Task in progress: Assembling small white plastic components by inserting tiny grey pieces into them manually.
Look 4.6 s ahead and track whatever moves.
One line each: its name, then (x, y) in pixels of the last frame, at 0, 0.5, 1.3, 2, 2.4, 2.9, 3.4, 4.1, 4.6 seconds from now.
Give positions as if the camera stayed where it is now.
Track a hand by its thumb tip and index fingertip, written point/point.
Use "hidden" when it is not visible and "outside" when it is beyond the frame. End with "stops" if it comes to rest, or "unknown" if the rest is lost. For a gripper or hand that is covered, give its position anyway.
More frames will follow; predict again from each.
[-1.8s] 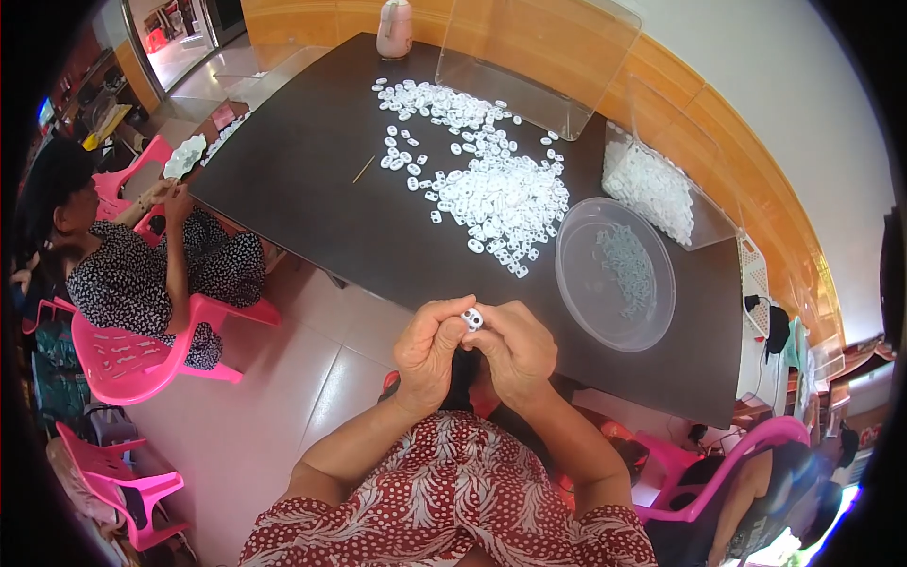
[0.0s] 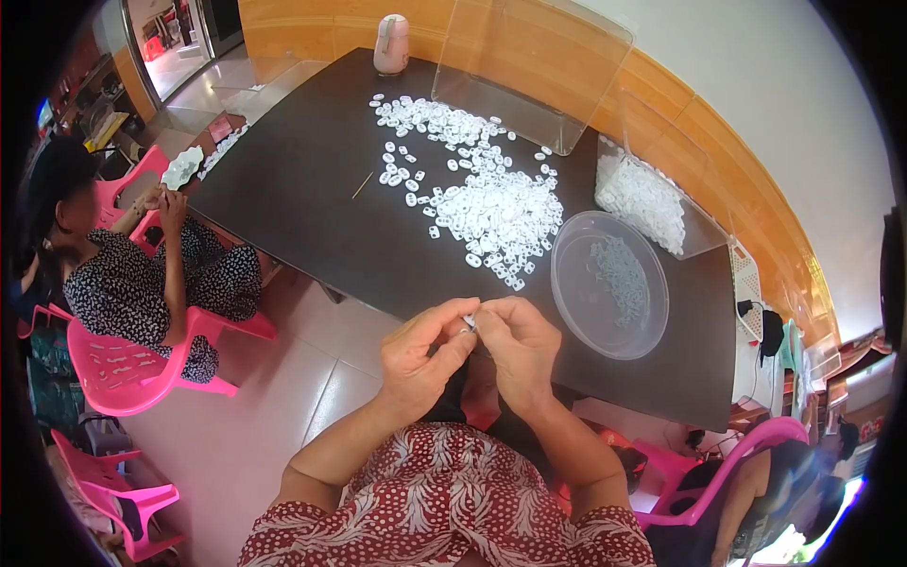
left hand: (468, 337)/(469, 302) (464, 335)/(467, 299) (459, 334)/(465, 300) (457, 333)/(462, 300) (458, 330)/(464, 300) (461, 322)/(465, 296) (462, 328)/(471, 304) (453, 325)/(460, 299) (449, 327)/(455, 306)

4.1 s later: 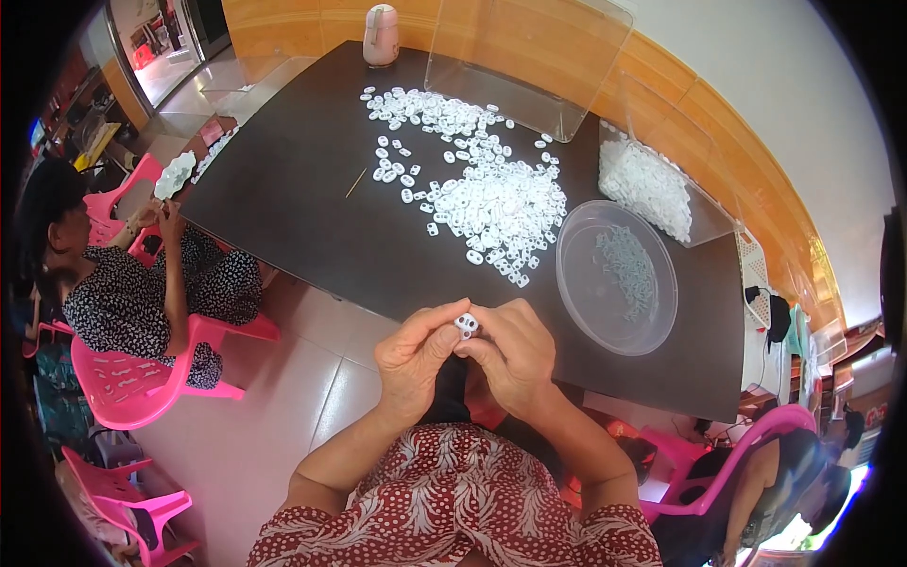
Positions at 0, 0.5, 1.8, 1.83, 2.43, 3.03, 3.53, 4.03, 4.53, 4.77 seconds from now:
white plastic cord lock: (466, 325) (464, 328) (462, 330) (463, 330) (625, 215) hidden hidden hidden hidden hidden
left hand: (455, 329)/(461, 302) (451, 332)/(456, 309) (449, 333)/(455, 316) (450, 331)/(456, 315) (497, 355)/(514, 323) (468, 278)/(486, 257) (505, 298)/(513, 290) (501, 297)/(514, 291) (501, 308)/(508, 306) (514, 313)/(517, 306)
right hand: (461, 343)/(471, 306) (457, 340)/(468, 311) (460, 333)/(471, 316) (462, 332)/(471, 316) (629, 225)/(635, 215) (701, 170)/(701, 167) (631, 250)/(628, 243) (598, 267)/(600, 264) (598, 265)/(598, 267) (599, 270)/(592, 268)

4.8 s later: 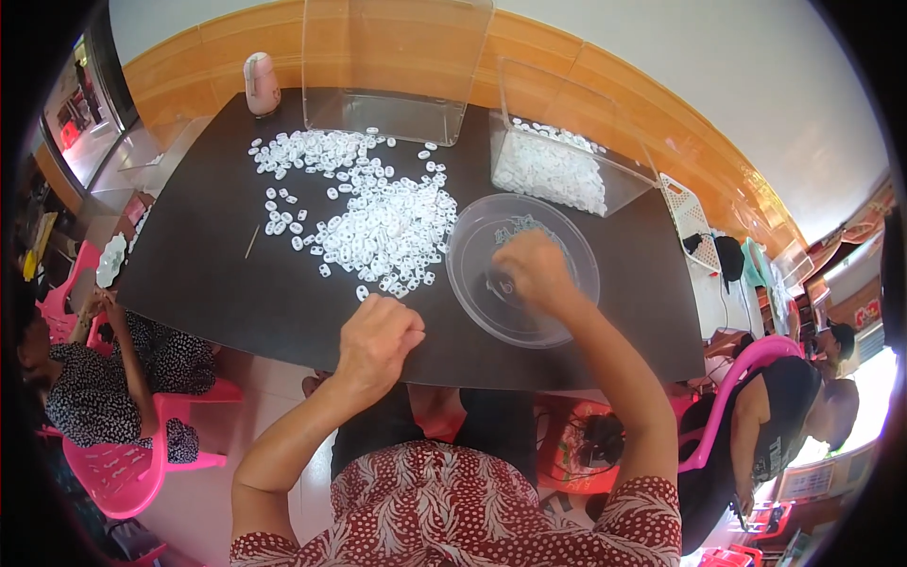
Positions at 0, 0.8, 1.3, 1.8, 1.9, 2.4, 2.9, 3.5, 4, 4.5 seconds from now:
white plastic plunger insert: hidden hidden hidden (419, 359) (419, 360) (418, 361) (415, 341) (408, 341) (405, 344) (385, 335)
tiny grey spring: hidden hidden hidden hidden hidden hidden hidden (413, 333) (401, 335) (389, 337)
left hand: (417, 334)/(415, 328) (418, 365)/(411, 363) (425, 373)/(422, 370) (419, 357)/(421, 351) (417, 358)/(418, 352) (415, 358)/(417, 351) (412, 337)/(415, 336) (404, 338)/(403, 331) (401, 343)/(394, 332) (382, 336)/(386, 328)
right hand: (506, 266)/(498, 266) (521, 299)/(520, 294) (490, 312)/(496, 309) (497, 299)/(499, 296) (500, 296)/(500, 293) (474, 308)/(474, 305) (486, 297)/(488, 291) (422, 337)/(419, 326) (410, 330)/(410, 320) (403, 345)/(401, 331)

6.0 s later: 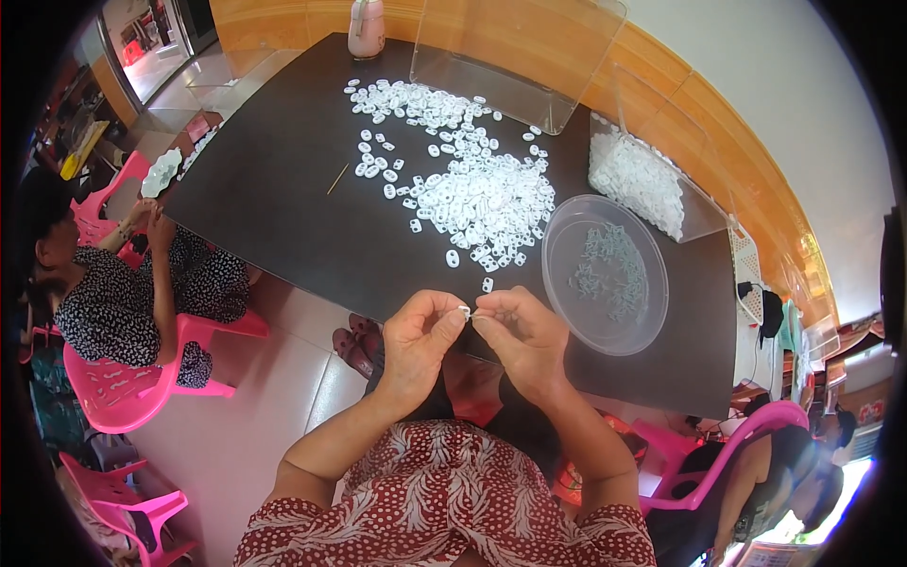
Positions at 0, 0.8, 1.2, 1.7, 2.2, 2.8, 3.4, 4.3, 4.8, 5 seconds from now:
white plastic plunger insert: (463, 310) (460, 307) (449, 313) (418, 294) (438, 281) (440, 279) (452, 297) (446, 300) (450, 305) (452, 307)
white oval plastic shell: (452, 258) (452, 258) (452, 258) (454, 242) (453, 296) (460, 299) (480, 292) (461, 291) (455, 299) (457, 301)
tiny grey spring: (471, 315) (464, 312) (454, 313) (428, 290) (447, 283) (448, 273) (462, 294) hidden hidden hidden
left hand: (462, 311)/(463, 308) (458, 311)/(457, 306) (448, 316)/(448, 307) (414, 293)/(418, 287) (433, 281)/(438, 278) (434, 278)/(441, 277) (448, 298)/(448, 288) (446, 302)/(447, 291) (453, 308)/(451, 286) (455, 314)/(453, 281)
right hand: (480, 322)/(482, 304) (473, 317)/(475, 308) (459, 317)/(461, 314) (465, 268)/(457, 262) (457, 286)/(451, 278) (469, 296)/(461, 291) (483, 280)/(468, 277) (470, 292)/(465, 279) (468, 299)/(462, 292) (468, 304)/(464, 295)

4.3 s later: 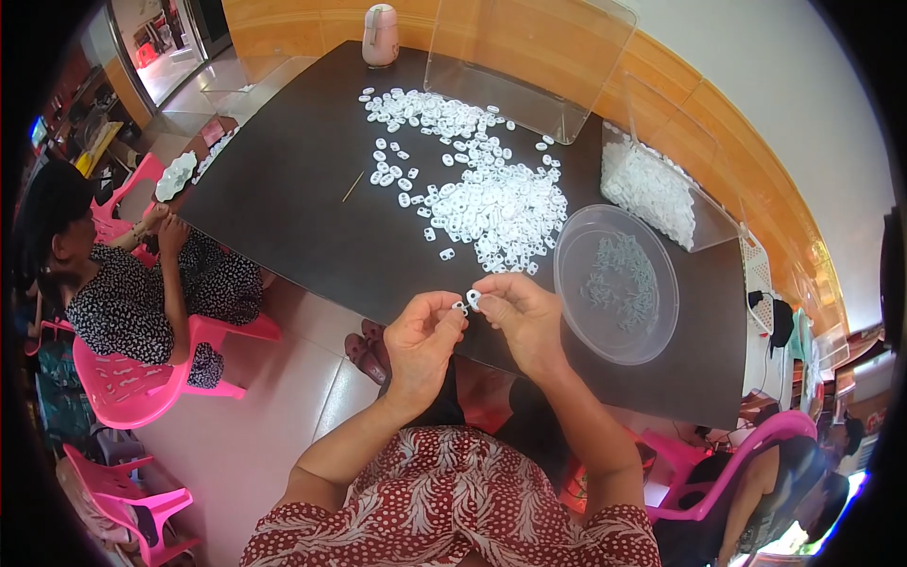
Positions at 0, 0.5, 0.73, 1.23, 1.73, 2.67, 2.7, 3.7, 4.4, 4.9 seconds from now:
white plastic plunger insert: (459, 308) (462, 312) (464, 315) (465, 311) (473, 312) (464, 324) (464, 324) (461, 323) (463, 329) (471, 309)
white oval plastic shell: (473, 299) (468, 307) (470, 309) (474, 314) (479, 317) (471, 327) (471, 327) (466, 326) (469, 330) (481, 311)
left hand: (458, 310)/(459, 299) (465, 316)/(463, 294) (467, 322)/(466, 289) (465, 319)/(469, 292) (464, 317)/(472, 302) (459, 329)/(460, 314) (458, 329)/(459, 314) (443, 315)/(450, 315) (452, 337)/(456, 320) (450, 308)/(457, 293)
right hand: (482, 300)/(478, 287) (480, 307)/(475, 300) (480, 312)/(476, 303) (478, 325)/(473, 306) (476, 331)/(484, 302) (463, 333)/(478, 312) (463, 332)/(478, 311) (451, 329)/(467, 305) (454, 339)/(473, 316) (479, 319)/(484, 303)

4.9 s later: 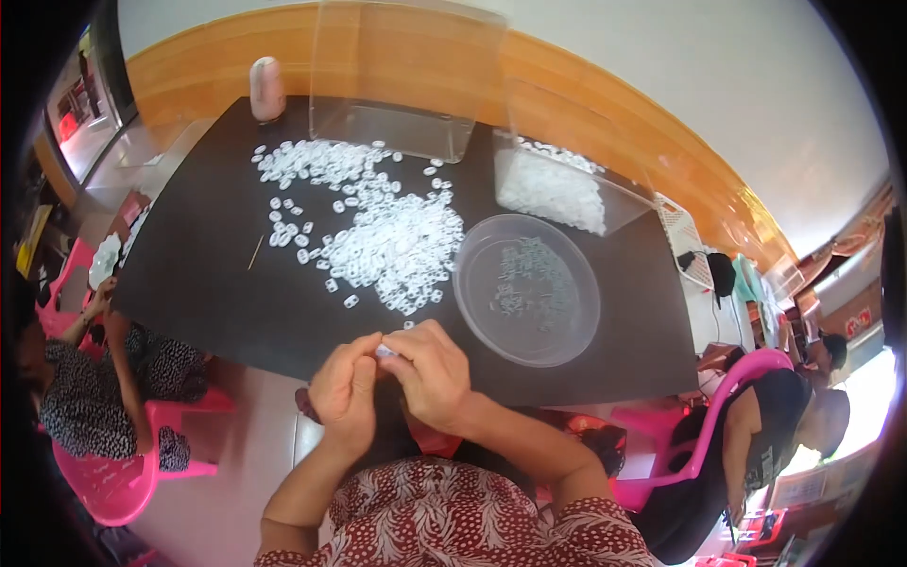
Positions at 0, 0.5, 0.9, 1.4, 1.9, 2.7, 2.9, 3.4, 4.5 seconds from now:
white plastic plunger insert: hidden hidden hidden hidden hidden (431, 341) (416, 354) (400, 352) (394, 356)
tiny grey spring: hidden hidden hidden hidden hidden (453, 341) (426, 345) (405, 355) (403, 358)
left hand: (363, 353)/(365, 337) (354, 299)/(352, 291) (364, 321)/(360, 318) (413, 361)/(414, 357) (427, 344)/(429, 340) (435, 343)/(437, 335) (413, 351)/(415, 341) (396, 353)/(400, 347) (389, 356)/(396, 353)
right hand: (390, 358)/(390, 343) (600, 149)/(604, 139) (516, 307)/(513, 304) (489, 300)/(488, 295) (499, 301)/(504, 300) (465, 343)/(459, 335) (435, 352)/(431, 342) (413, 357)/(411, 347) (410, 361)/(412, 348)

